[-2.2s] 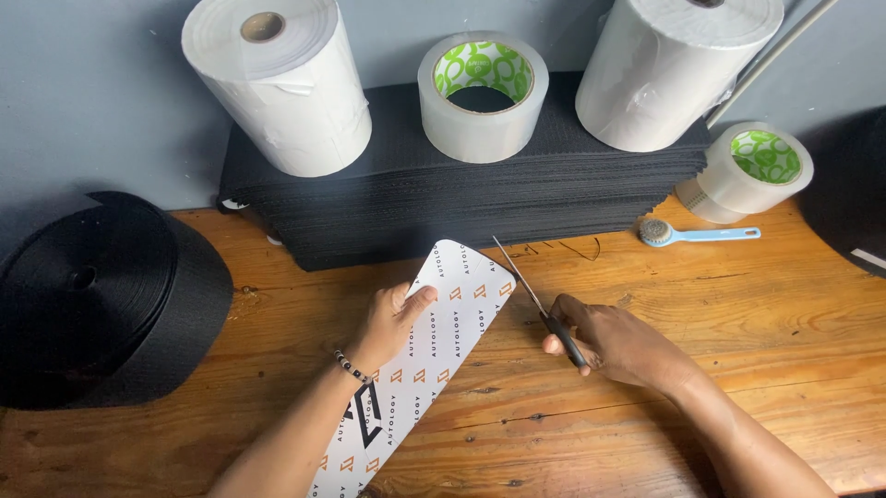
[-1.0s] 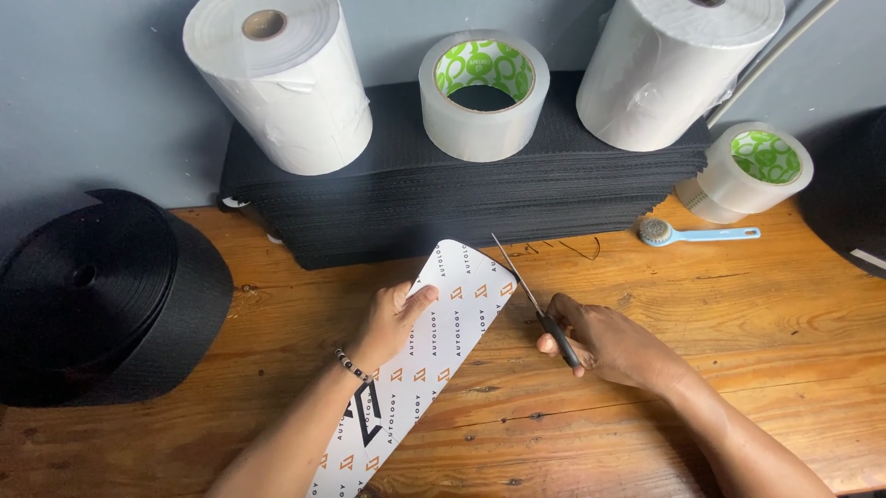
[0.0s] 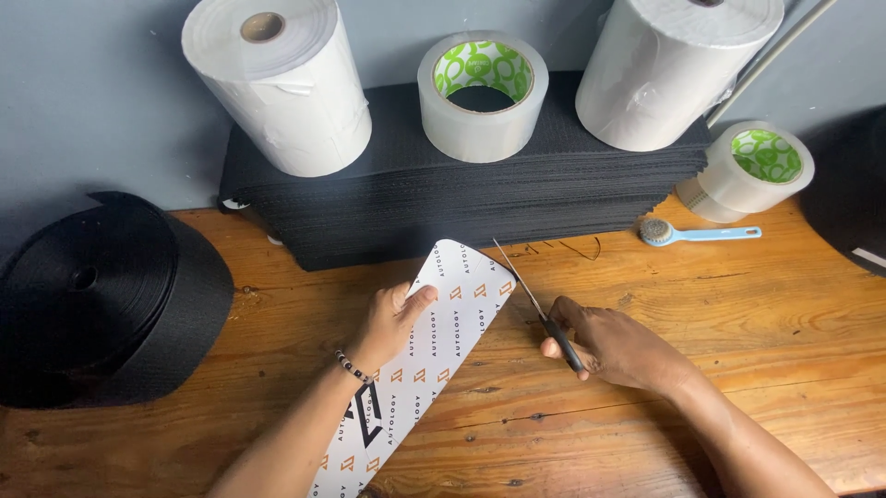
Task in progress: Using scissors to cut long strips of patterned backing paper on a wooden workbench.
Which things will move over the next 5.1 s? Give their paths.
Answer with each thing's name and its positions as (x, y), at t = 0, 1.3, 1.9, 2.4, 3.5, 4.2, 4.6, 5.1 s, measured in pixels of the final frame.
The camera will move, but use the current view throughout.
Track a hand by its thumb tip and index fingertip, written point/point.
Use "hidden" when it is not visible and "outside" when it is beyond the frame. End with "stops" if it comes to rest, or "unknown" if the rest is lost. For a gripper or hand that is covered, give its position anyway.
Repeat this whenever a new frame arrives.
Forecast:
right hand: (547, 373)/(565, 340) (539, 364)/(562, 340) (542, 343)/(560, 341) (541, 345)/(561, 346) (547, 340)/(565, 346) (523, 336)/(532, 350) stops

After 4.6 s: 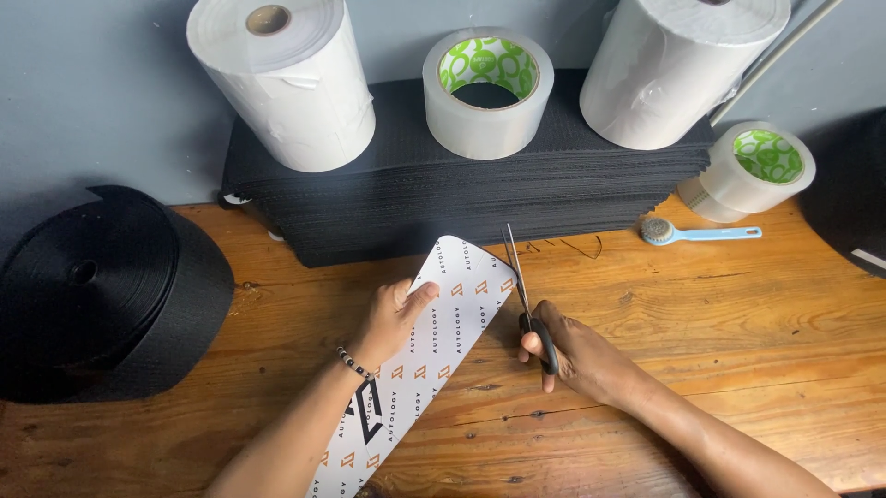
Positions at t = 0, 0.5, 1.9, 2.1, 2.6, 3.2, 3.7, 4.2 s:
black-handled scissors: (527, 308) (527, 308) (552, 302) (562, 308) (564, 313) stops
left hand: (434, 279)/(414, 314) (439, 280)/(415, 317) (435, 285)/(409, 316) (438, 288)/(410, 317) (445, 294)/(418, 325) stops
right hand: (517, 332)/(526, 345) (519, 334)/(532, 345) (551, 332)/(568, 335) (556, 340)/(576, 338) (562, 358)/(579, 337) stops

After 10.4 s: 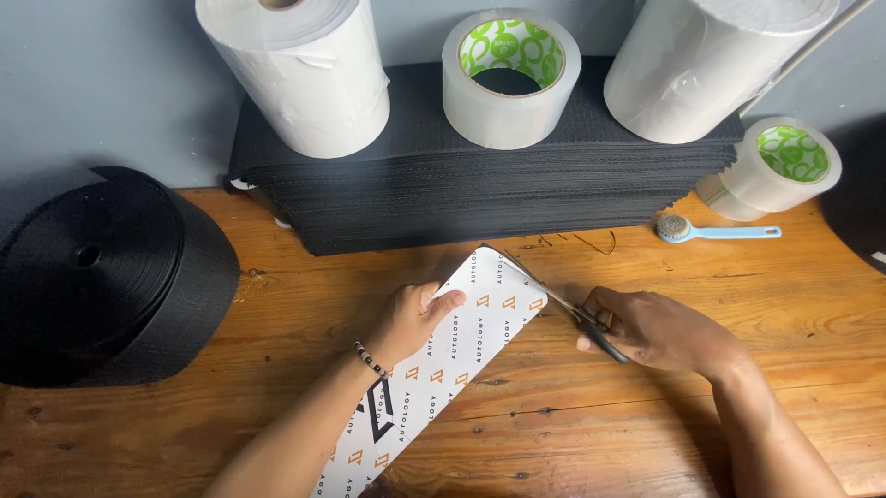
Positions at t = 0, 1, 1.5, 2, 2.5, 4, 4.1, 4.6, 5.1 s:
black-handled scissors: (569, 307) (566, 307) (565, 310) (563, 309) (561, 310) (542, 281) (541, 288) (576, 267) (579, 314)
left hand: (462, 296)/(418, 310) (456, 289)/(429, 315) (458, 284)/(432, 313) (457, 285)/(432, 314) (458, 285)/(432, 313) (456, 288)/(434, 314) (460, 291)/(437, 316) (455, 303)/(438, 307) (457, 303)/(419, 316)
right hand: (576, 343)/(603, 329) (566, 343)/(598, 325) (559, 343)/(599, 329) (558, 347)/(597, 328) (553, 345)/(589, 330) (537, 310)/(559, 272) (540, 313)/(557, 276) (569, 306)/(575, 282) (594, 345)/(601, 348)

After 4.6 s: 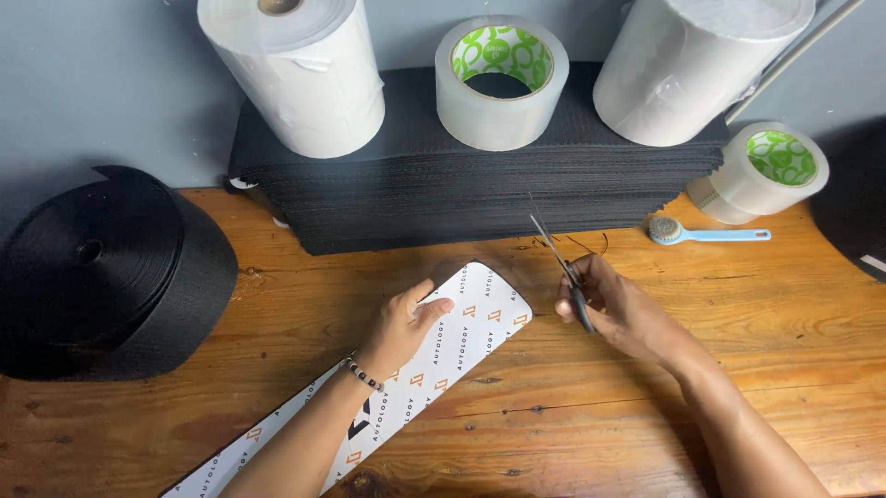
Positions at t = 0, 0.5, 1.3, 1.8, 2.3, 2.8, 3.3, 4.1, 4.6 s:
long strip with white patterned backing paper: (383, 401) (382, 402) (383, 403) (381, 395) (379, 398) (378, 398) (377, 400) (366, 384) (367, 386)
black-handled scissors: (565, 268) (568, 314) (569, 316) (563, 321) (560, 326) (552, 326) (550, 324) (538, 301) (535, 303)
left hand: (448, 303)/(431, 308) (449, 303)/(412, 316) (448, 295)/(431, 316) (444, 290)/(423, 313) (445, 292)/(419, 317) (443, 293)/(420, 317) (446, 291)/(422, 314) (434, 273)/(412, 299) (435, 274)/(416, 299)
right hand: (557, 306)/(565, 283) (581, 345)/(589, 348) (560, 344)/(579, 349) (559, 353)/(575, 354) (552, 354)/(568, 357) (548, 353)/(565, 359) (539, 355)/(563, 358) (527, 330)/(550, 331) (529, 332)/(552, 334)

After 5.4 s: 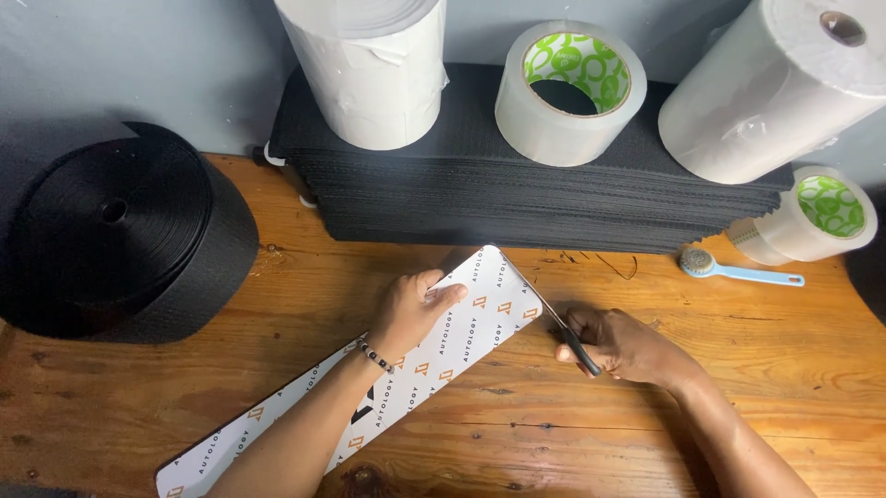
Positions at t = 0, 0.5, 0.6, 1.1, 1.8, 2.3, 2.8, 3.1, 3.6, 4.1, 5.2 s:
black-handled scissors: (558, 320) (557, 319) (558, 319) (556, 320) (566, 328) (561, 324) (558, 320) (557, 319) (555, 319) (556, 318) (555, 286)
left hand: (462, 284)/(432, 304) (460, 284)/(431, 306) (459, 284)/(431, 305) (475, 290)/(449, 309) stops
right hand: (552, 353)/(574, 356) (548, 352)/(574, 354) (550, 354)/(574, 354) (546, 356)/(570, 352) (558, 362)/(574, 355) (553, 356)/(576, 357) (550, 351)/(578, 351) (550, 350)/(579, 352) (544, 353)/(574, 349) (541, 360)/(565, 348) (525, 313)/(545, 291)

